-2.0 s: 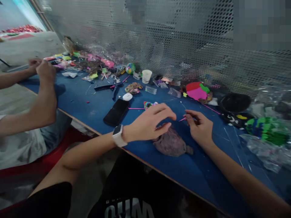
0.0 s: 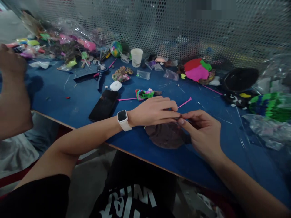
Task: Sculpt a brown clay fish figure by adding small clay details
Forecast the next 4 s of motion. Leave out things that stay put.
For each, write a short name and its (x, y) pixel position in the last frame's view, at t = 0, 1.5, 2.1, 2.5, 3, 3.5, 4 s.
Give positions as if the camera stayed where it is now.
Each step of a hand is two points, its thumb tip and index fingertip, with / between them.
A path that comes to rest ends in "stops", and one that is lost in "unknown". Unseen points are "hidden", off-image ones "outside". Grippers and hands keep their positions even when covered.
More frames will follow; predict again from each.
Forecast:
left hand: (176, 122)/(177, 117) (170, 110)/(169, 108) (179, 122)/(184, 114) (184, 130)/(179, 123) (186, 129)/(178, 122) (186, 124)/(180, 121) (183, 119)/(180, 119)
right hand: (172, 121)/(182, 118) (185, 113)/(189, 116) (176, 120)/(172, 120) (179, 122)/(174, 123) (180, 123)/(174, 121) (183, 119)/(179, 120) (183, 118)/(179, 115)

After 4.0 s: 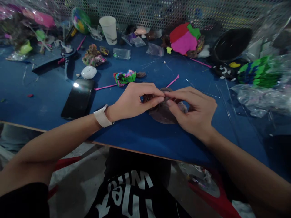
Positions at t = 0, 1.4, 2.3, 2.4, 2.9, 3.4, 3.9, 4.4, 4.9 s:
left hand: (166, 100)/(164, 101) (162, 102)/(165, 101) (143, 95)/(143, 99) (144, 92)/(143, 98) (145, 99)/(145, 102) (144, 101)/(144, 106) (146, 107)/(146, 108) (147, 106)/(145, 109) (145, 104)/(145, 109)
right hand: (167, 100)/(162, 97) (163, 100)/(166, 95) (152, 106)/(151, 108) (153, 107)/(150, 109) (153, 106)/(149, 108) (152, 107)/(150, 109) (153, 107)/(151, 108) (153, 106)/(151, 109) (152, 107)/(149, 109)

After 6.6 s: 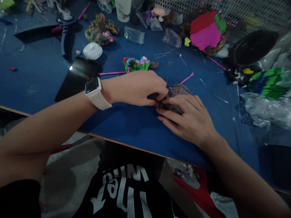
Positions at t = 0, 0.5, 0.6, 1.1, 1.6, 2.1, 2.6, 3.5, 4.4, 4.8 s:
brown clay fish figure: (175, 100) (175, 100) (175, 100) (177, 105) (187, 133) (195, 159) (182, 138) (177, 124) stops
small brown clay lump: (154, 65) (154, 65) (154, 65) (154, 65) (154, 65) (154, 65) (154, 65) hidden hidden (164, 79)
left hand: (156, 99)/(154, 103) (155, 101)/(154, 105) (155, 102)/(154, 104) (167, 92)/(166, 91) (181, 117)/(167, 116) (172, 118)/(170, 121) (161, 102)/(170, 86) (161, 70)/(169, 71) (180, 93)/(180, 94) (169, 80)/(166, 80)
right hand: (161, 114)/(156, 112) (168, 109)/(167, 103) (181, 97)/(184, 88) (179, 96)/(183, 92) (185, 124)/(178, 111) (198, 159)/(188, 146) (190, 140)/(184, 130) (185, 94)/(182, 86) (186, 94)/(180, 95) (215, 78)/(206, 75)

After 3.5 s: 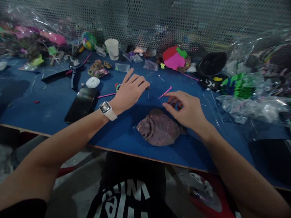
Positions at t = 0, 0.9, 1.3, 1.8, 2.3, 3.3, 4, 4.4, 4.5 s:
small brown clay lump: hidden hidden (145, 95) (154, 102) (152, 100) hidden hidden hidden hidden
left hand: (143, 89)/(150, 89) (157, 104)/(159, 105) (149, 95)/(148, 96) (161, 105)/(159, 98) (161, 103)/(157, 102) (144, 101)/(144, 103) (163, 112)/(162, 107) (165, 113)/(160, 111) (165, 113)/(160, 111)
right hand: (164, 104)/(162, 99) (163, 104)/(160, 105) (179, 91)/(175, 89) (161, 106)/(158, 103) (168, 100)/(165, 102) (167, 100)/(164, 101) (161, 107)/(159, 108) (163, 108)/(158, 110) (163, 108)/(158, 111)

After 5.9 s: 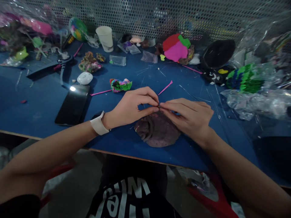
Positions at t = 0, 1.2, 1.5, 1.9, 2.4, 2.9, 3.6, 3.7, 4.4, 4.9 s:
left hand: (159, 109)/(158, 109) (157, 107)/(154, 108) (156, 106)/(155, 108) (154, 106)/(158, 106) (148, 105)/(153, 105) (146, 102)/(151, 107) (148, 104)/(148, 108) (147, 104)/(149, 108) (143, 103)/(150, 109) (141, 97)/(147, 103)
right hand: (162, 106)/(159, 107) (162, 104)/(157, 104) (161, 104)/(158, 104) (154, 109)/(160, 105) (159, 109)/(155, 108) (156, 112)/(150, 114) (154, 112)/(151, 114) (154, 112)/(150, 114) (157, 115)/(150, 114) (156, 115)/(151, 115)

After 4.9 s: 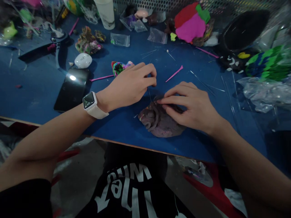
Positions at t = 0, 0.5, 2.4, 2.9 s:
brown clay fish figure: (162, 119) (168, 117) (162, 114) (161, 114)
left hand: (147, 83)/(153, 90) (148, 87)/(153, 96) unknown
right hand: (163, 104)/(157, 105) (165, 111)/(171, 100) (163, 112)/(167, 96) (162, 98)/(168, 96)

